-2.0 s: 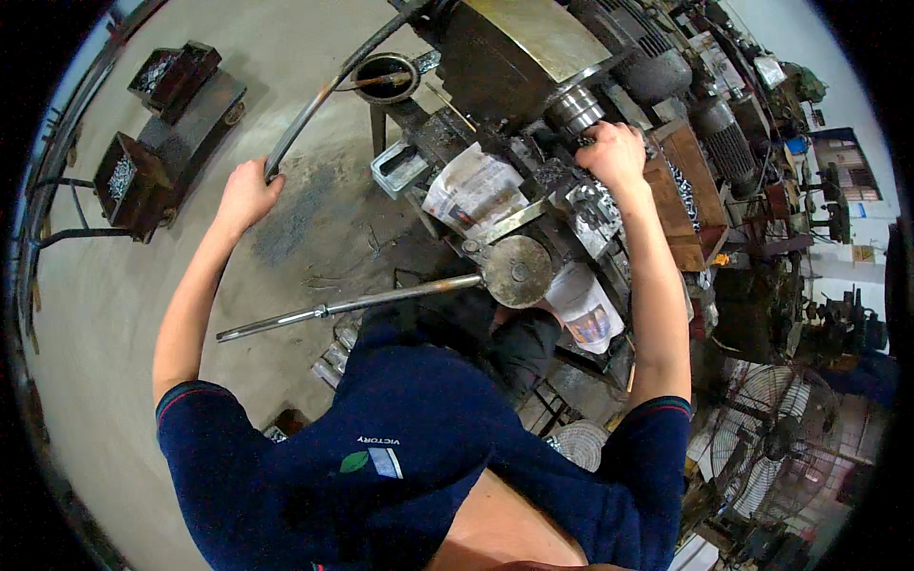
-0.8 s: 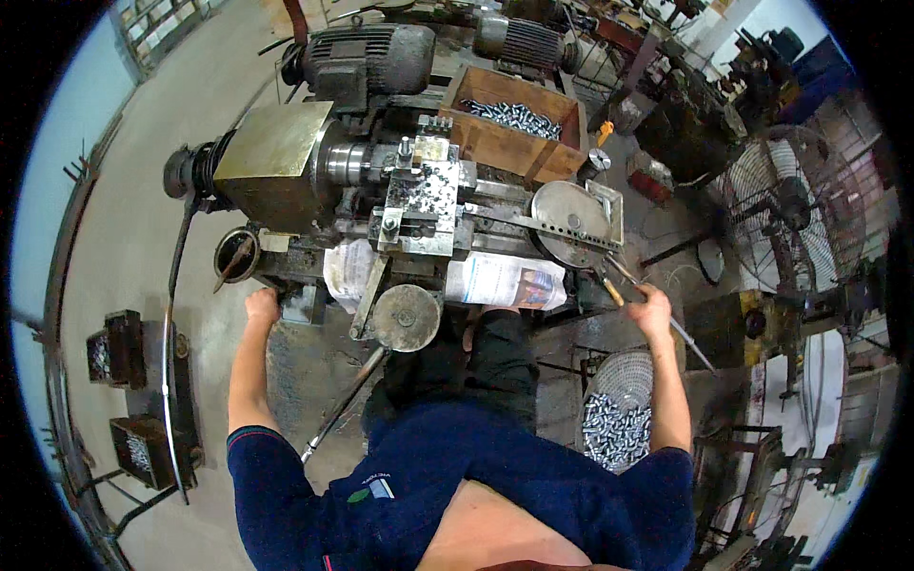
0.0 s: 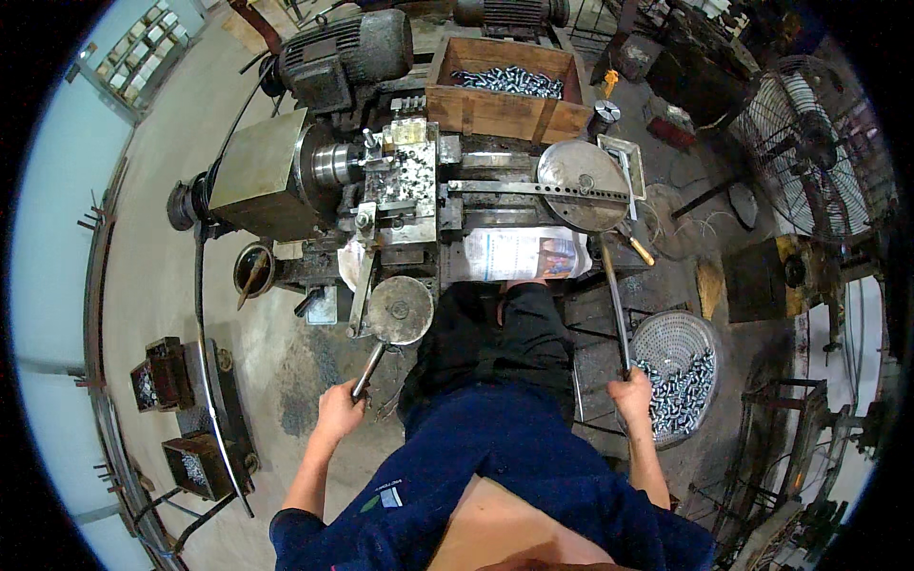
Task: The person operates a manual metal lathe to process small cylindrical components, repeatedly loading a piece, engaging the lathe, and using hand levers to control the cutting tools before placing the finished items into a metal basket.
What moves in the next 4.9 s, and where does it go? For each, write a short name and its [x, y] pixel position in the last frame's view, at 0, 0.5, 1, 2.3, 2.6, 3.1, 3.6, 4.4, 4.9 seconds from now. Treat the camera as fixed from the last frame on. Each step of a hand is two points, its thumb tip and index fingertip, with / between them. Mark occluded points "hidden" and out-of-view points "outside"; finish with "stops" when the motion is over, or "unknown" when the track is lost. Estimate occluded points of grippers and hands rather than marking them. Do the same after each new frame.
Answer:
long curved clamping lever: [201, 350] [201, 350] [201, 350] [195, 340] [215, 345] [220, 345] [218, 325] [208, 323] [211, 340]
steel carriage lever with large disc: [621, 325] [637, 304] [690, 264] stops
left hand: [365, 398]/[363, 391] [360, 401]/[360, 392] [353, 373]/[361, 367] [218, 306]/[211, 299] [226, 352]/[219, 365] [240, 358]/[235, 366] [236, 344]/[234, 345] [222, 337]/[227, 344] [226, 349]/[215, 345]
right hand: [618, 383]/[628, 380] [649, 359]/[659, 363] [673, 278]/[695, 254] [386, 186]/[375, 164] [368, 182]/[364, 171] [378, 167]/[379, 151] [515, 189]/[509, 154] [665, 372]/[671, 376] [656, 356]/[660, 356]

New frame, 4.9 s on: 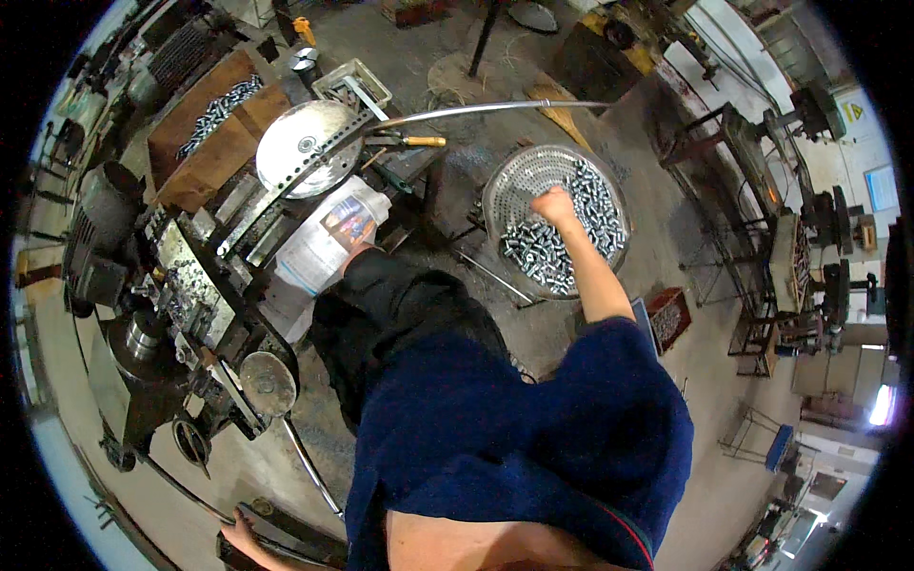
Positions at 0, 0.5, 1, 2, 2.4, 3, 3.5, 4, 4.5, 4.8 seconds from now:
long curved clamping lever: [214, 512] [209, 536] [209, 536] [228, 519] [216, 538] [210, 531] stops
steel cross-feed lever with round hub: [308, 464] [308, 464] [308, 464] [308, 464] [308, 464] [308, 464] [308, 464] [325, 472] [323, 450] [323, 451]
steel carriage lever with large disc: [488, 107] [488, 107] [488, 107] [488, 107] [488, 107] [488, 107] [488, 108] [476, 158] [444, 219] [451, 207]
small metal cylinder: hidden [253, 343] [247, 348] hidden hidden [154, 311] stops
left hand: [230, 506]/[224, 511] [224, 356]/[257, 349] [229, 375]/[244, 379] [260, 514]/[264, 525] [248, 557]/[245, 558] [237, 473]/[233, 474] [248, 428]/[239, 431] [320, 466]/[304, 451] [325, 446]/[318, 442] [325, 450]/[316, 443]
right hand: [531, 206]/[536, 203] [286, 362]/[247, 361] [267, 383]/[238, 382] [177, 312]/[170, 300] [173, 313]/[169, 303] [266, 216]/[245, 200] [454, 129]/[450, 106] [515, 185]/[522, 171] [490, 266]/[498, 252] [496, 244]/[509, 237]

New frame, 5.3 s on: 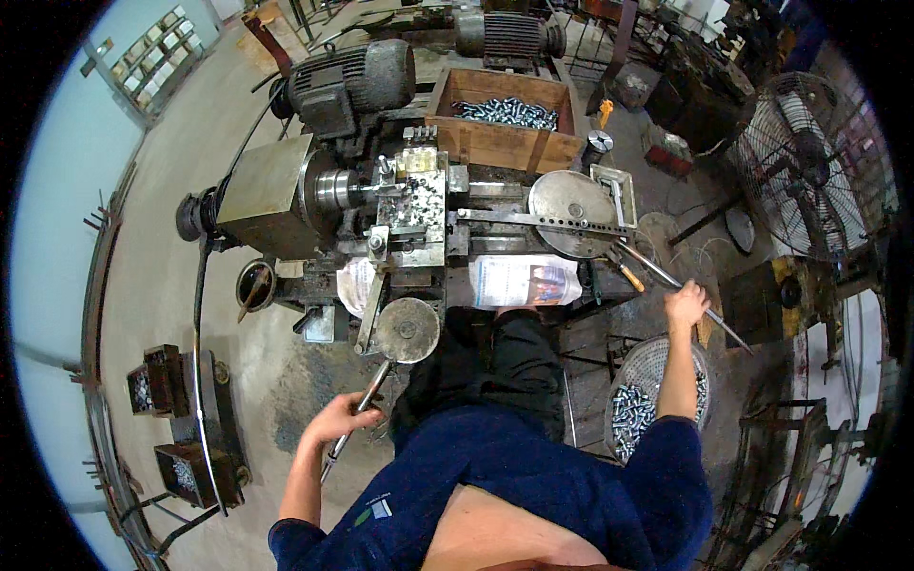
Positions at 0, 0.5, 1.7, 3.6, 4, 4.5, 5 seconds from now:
long curved clamping lever: [196, 357] [196, 357] [196, 357] [215, 335] [220, 369] [220, 388] [220, 388]
small metal cylinder: hidden hidden hidden hidden hidden [418, 302] [383, 298]
left hand: [376, 413]/[375, 407] [308, 331]/[296, 327] [185, 380]/[182, 383] [228, 362]/[231, 375] [234, 386]/[217, 376] [415, 308]/[412, 311] [363, 311]/[367, 317]
right hand: [673, 297]/[692, 282] [591, 363]/[598, 345] [361, 215]/[358, 201] [653, 389]/[656, 393] [652, 378]/[653, 378] [434, 357]/[413, 318] [415, 330]/[395, 309]

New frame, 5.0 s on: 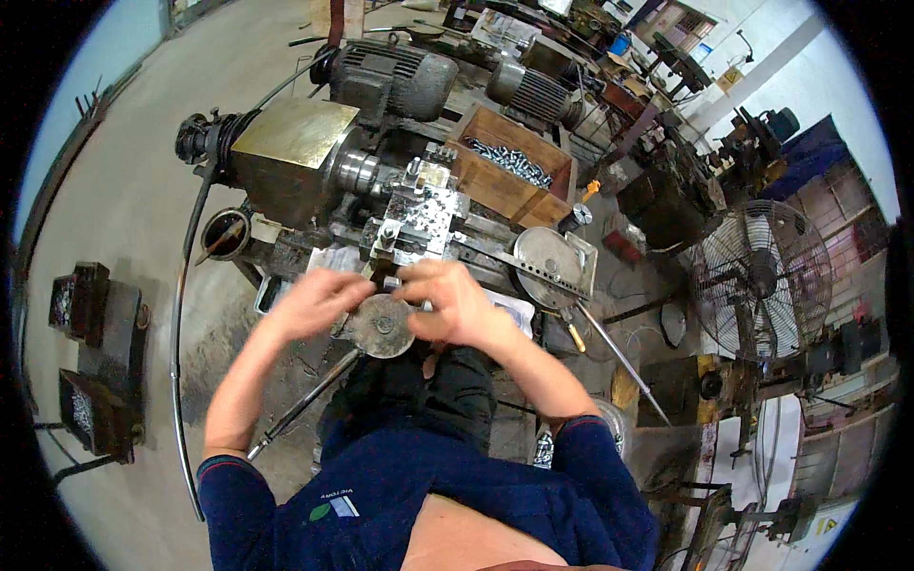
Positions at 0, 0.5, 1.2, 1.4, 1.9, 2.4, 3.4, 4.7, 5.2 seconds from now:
long curved clamping lever: [177, 317] [175, 314] [134, 296] [138, 278] [154, 282] [154, 282] [154, 282] [154, 282] [158, 268]
steel carriage lever with large disc: [626, 363] [626, 363] [626, 363] [626, 363] [625, 363] [618, 373] [571, 382] [626, 366] [626, 366]
small metal cylinder: [391, 283] hidden hidden hidden [386, 178] [386, 178] [386, 178] [386, 178] hidden
left hand: [368, 289]/[362, 297] [176, 351]/[170, 355] [120, 330]/[119, 328] [127, 322]/[120, 313] [265, 307]/[260, 298] [263, 336]/[261, 323] [304, 397]/[303, 388] [272, 302]/[258, 293] [166, 257]/[161, 250]
right hand: [414, 322]/[400, 297] [389, 203]/[391, 190] [385, 196]/[391, 188] [385, 200]/[384, 185] [578, 333]/[580, 318] [616, 387]/[626, 382] [574, 423]/[582, 430] [551, 370]/[556, 354] [396, 208]/[395, 192]

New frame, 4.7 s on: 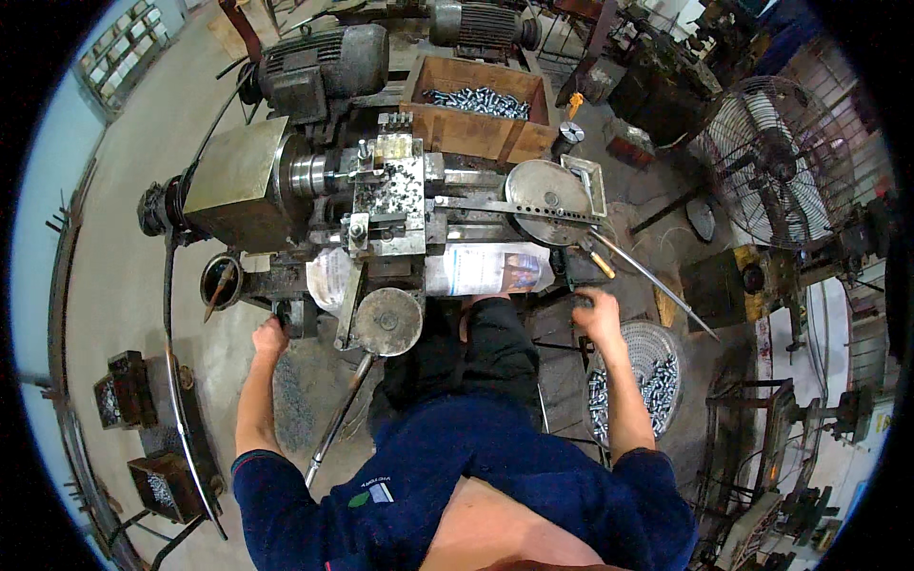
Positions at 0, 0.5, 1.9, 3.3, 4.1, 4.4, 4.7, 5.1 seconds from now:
long curved clamping lever: [170, 357] [169, 347] [180, 351] [194, 393] [194, 393] [194, 393] [200, 392] [196, 378]
small metal cylinder: hidden hidden hidden [482, 311] [377, 293] [341, 177] stops
left hand: [289, 325]/[274, 321] [172, 334]/[167, 329] [199, 362]/[207, 374] [336, 298]/[344, 293] [343, 302]/[345, 306] [181, 381]/[171, 367] [207, 413]/[221, 411] [229, 412]/[216, 410]
right hand: [580, 309]/[581, 289] [359, 199]/[354, 183] [654, 380]/[660, 381] [517, 327]/[498, 306] [413, 315]/[392, 297] [364, 195]/[356, 182] [353, 195]/[353, 179] [346, 190]/[345, 178]

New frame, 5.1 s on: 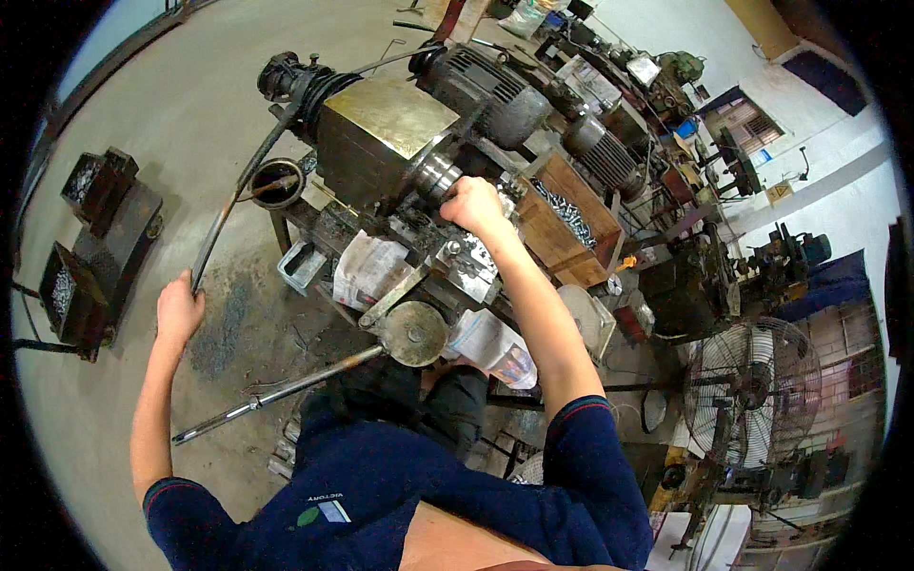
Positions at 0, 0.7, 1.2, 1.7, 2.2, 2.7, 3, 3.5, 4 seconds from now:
long curved clamping lever: [208, 240] [186, 205] stops
steel cross-feed lever with round hub: [278, 393] [278, 393] [278, 393] [301, 378] [310, 373] [301, 383] stops
steel carriage lever with large disc: [610, 433] [610, 433] [610, 427] [566, 438] [540, 448] [590, 447] [615, 425] stops
metal tool slide: [474, 257] [474, 257] [474, 257] [484, 244] [486, 244] [459, 236] [453, 235] [461, 243] [467, 251]
small black switch handle: hidden hidden [288, 240] [348, 266] [348, 266] [348, 266] [348, 266] [303, 253] [283, 248]
left hand: [200, 293]/[188, 281] [198, 210]/[198, 198] [277, 252]/[275, 247] [311, 392]/[309, 376] [315, 388]/[316, 372] outside outside [309, 249]/[317, 236] [292, 264]/[281, 252]
right hand: [450, 209]/[453, 198] [508, 251]/[511, 227] [594, 426]/[609, 414] [550, 483]/[557, 484] [508, 489]/[516, 490] [585, 461]/[590, 466] [615, 436]/[618, 438] [603, 440]/[626, 436] [527, 443]/[535, 431]

